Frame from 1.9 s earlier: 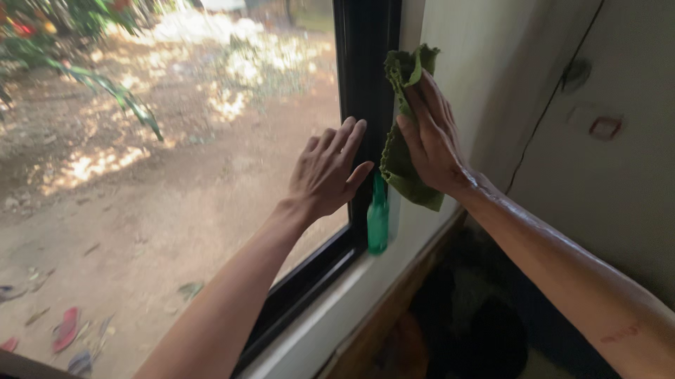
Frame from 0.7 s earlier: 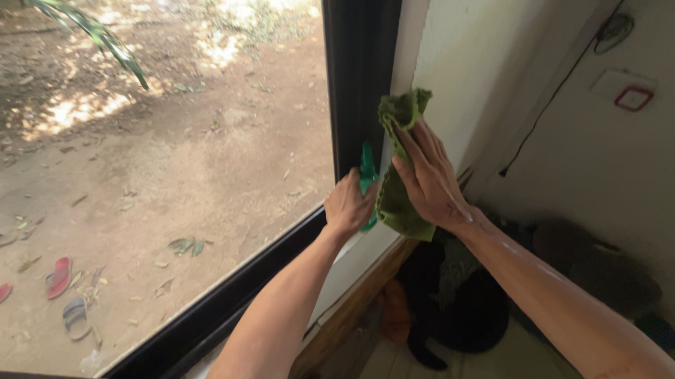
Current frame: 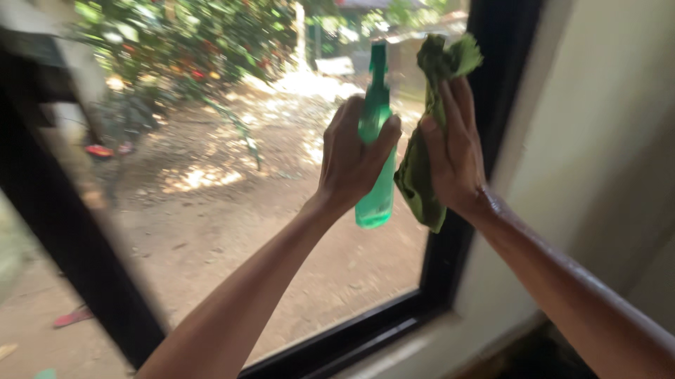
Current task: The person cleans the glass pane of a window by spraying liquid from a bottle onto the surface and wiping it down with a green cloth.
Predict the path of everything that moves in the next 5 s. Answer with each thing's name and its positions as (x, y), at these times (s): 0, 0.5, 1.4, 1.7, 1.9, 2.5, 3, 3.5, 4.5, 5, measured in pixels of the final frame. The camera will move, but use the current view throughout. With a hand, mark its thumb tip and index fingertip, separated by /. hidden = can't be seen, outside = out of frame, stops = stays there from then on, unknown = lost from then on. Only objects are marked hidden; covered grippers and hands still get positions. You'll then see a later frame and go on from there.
green spray bottle: (376, 153) (156, 99) hidden hidden hidden hidden hidden hidden outside outside
green cloth: (435, 135) (288, 57) outside outside outside outside outside outside (101, 290) (233, 249)
left hand: (395, 119)/(379, 118) outside unknown
right hand: (430, 118)/(441, 76) (280, 22)/outside outside outside outside unknown

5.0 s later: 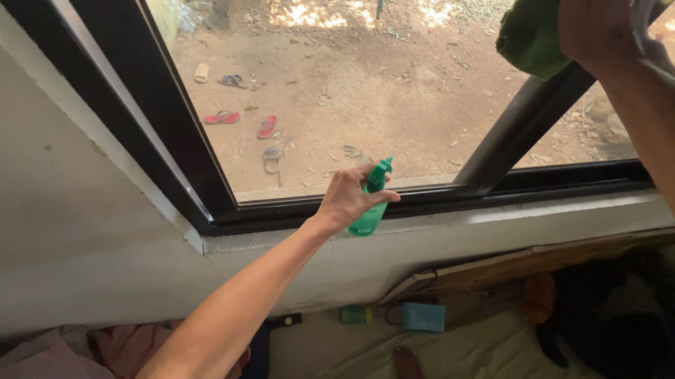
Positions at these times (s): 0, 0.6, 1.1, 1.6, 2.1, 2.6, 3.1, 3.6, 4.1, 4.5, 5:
green spray bottle: (370, 204) (370, 205) (451, 139) stops
green cloth: (536, 37) (525, 45) outside outside outside outside outside outside outside outside outside
left hand: (397, 200)/(384, 179) (398, 195)/(389, 159) (411, 179)/(395, 136) outside outside outside unknown
right hand: (595, 1)/outside (552, 5)/outside (518, 2)/outside unknown

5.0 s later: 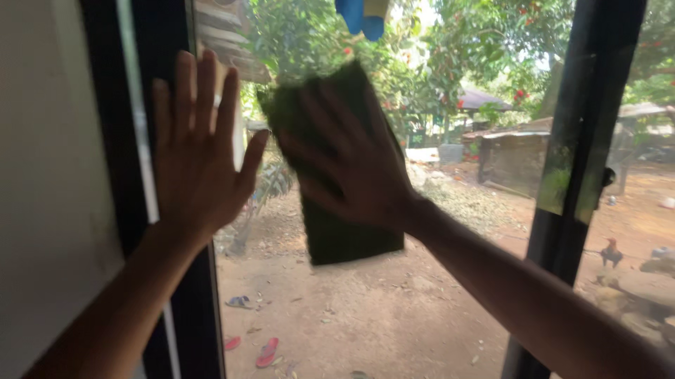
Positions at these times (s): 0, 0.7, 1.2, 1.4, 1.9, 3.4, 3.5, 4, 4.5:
green cloth: (340, 166) (398, 191) (447, 115) (398, 206) (454, 127) (418, 249) (453, 280) (433, 249) (475, 178)
left hand: (264, 134)/(228, 72) (262, 134)/(227, 72) (256, 148)/(216, 91) (249, 147)/(212, 98) (253, 168)/(214, 112) (256, 182)/(226, 127) stops
right hand: (315, 181)/(299, 130) (370, 206)/(361, 167) (426, 92)/(435, 51) (375, 224)/(365, 187) (427, 123)/(434, 86) (394, 266)/(381, 238) (426, 295)/(411, 269) (407, 259)/(399, 226) (444, 176)/(447, 137)

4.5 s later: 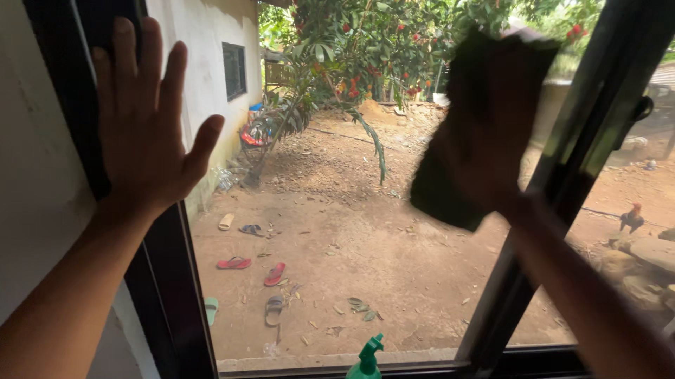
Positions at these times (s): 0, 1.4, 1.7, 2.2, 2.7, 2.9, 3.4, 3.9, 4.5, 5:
green cloth: (483, 128) (293, 248) (375, 227) (256, 298) (234, 249) (307, 251) (263, 265) (241, 257) (235, 247) (472, 243)
left hand: (220, 116)/(178, 46) (210, 111)/(181, 49) (205, 145)/(176, 84) (187, 225)/(163, 163) (200, 222)/(183, 162) (200, 220)/(186, 163) (195, 219)/(179, 162) (209, 207)/(198, 152) (198, 217)/(194, 157) (215, 224)/(188, 163)
right hand: (446, 124)/(456, 74) (264, 268)/(250, 235) (343, 224)/(351, 191) (231, 294)/(250, 254) (204, 246)/(233, 210) (308, 226)/(349, 209) (239, 251)/(267, 224) (235, 245)/(261, 215) (221, 238)/(247, 203) (469, 215)/(496, 203)

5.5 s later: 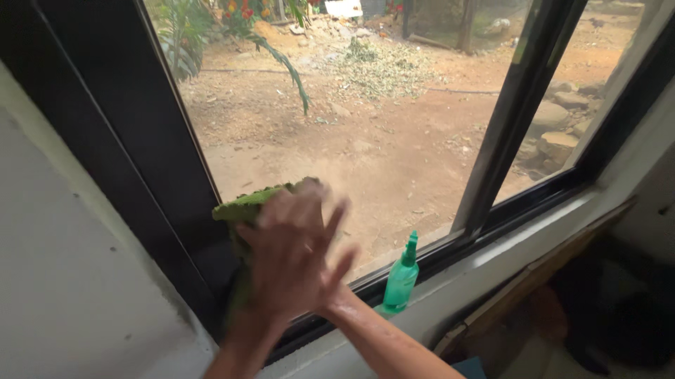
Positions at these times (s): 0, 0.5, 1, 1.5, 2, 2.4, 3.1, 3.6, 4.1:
green cloth: (258, 237) (329, 242) (352, 211) (400, 145) (455, 78) (443, 229) (463, 182) (447, 69) (439, 100)
left hand: (350, 250)/(335, 201) (358, 250)/(335, 209) (384, 192)/(377, 153) (433, 138)/(442, 88) (492, 80)/(510, 21) (475, 224)/(488, 195) (493, 173)/(498, 140) (483, 54)/outside (474, 84)/(467, 23)
right hand: (297, 206)/(300, 172) (337, 248)/(316, 208) (471, 182)/(473, 153) (510, 96)/(515, 63) (525, 41)/(523, 9) (515, 38)/(521, 8) (519, 38)/(521, 9) (521, 41)/(518, 12) (523, 32)/(524, 5)

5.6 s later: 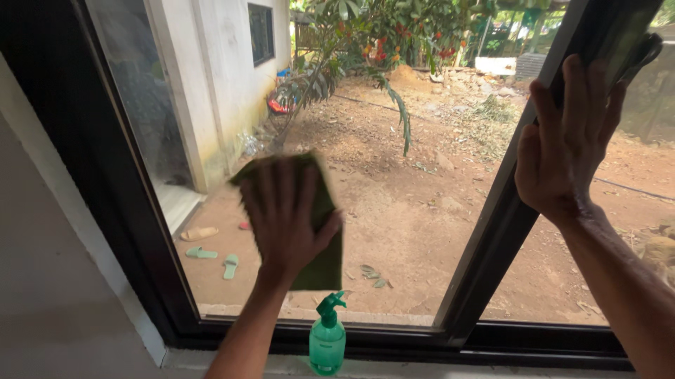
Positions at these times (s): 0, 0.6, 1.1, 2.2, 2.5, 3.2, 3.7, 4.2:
green cloth: (292, 221) (372, 219) (226, 136) (352, 136) (230, 68) (207, 86) (297, 169) (272, 173)
left hand: (339, 212)/(307, 166) (407, 190)/(382, 148) (243, 93)/(170, 70) (411, 127)/(389, 60) (289, 55)/outside (269, 75)/outside (350, 159)/(324, 100) (313, 156)/(284, 99)

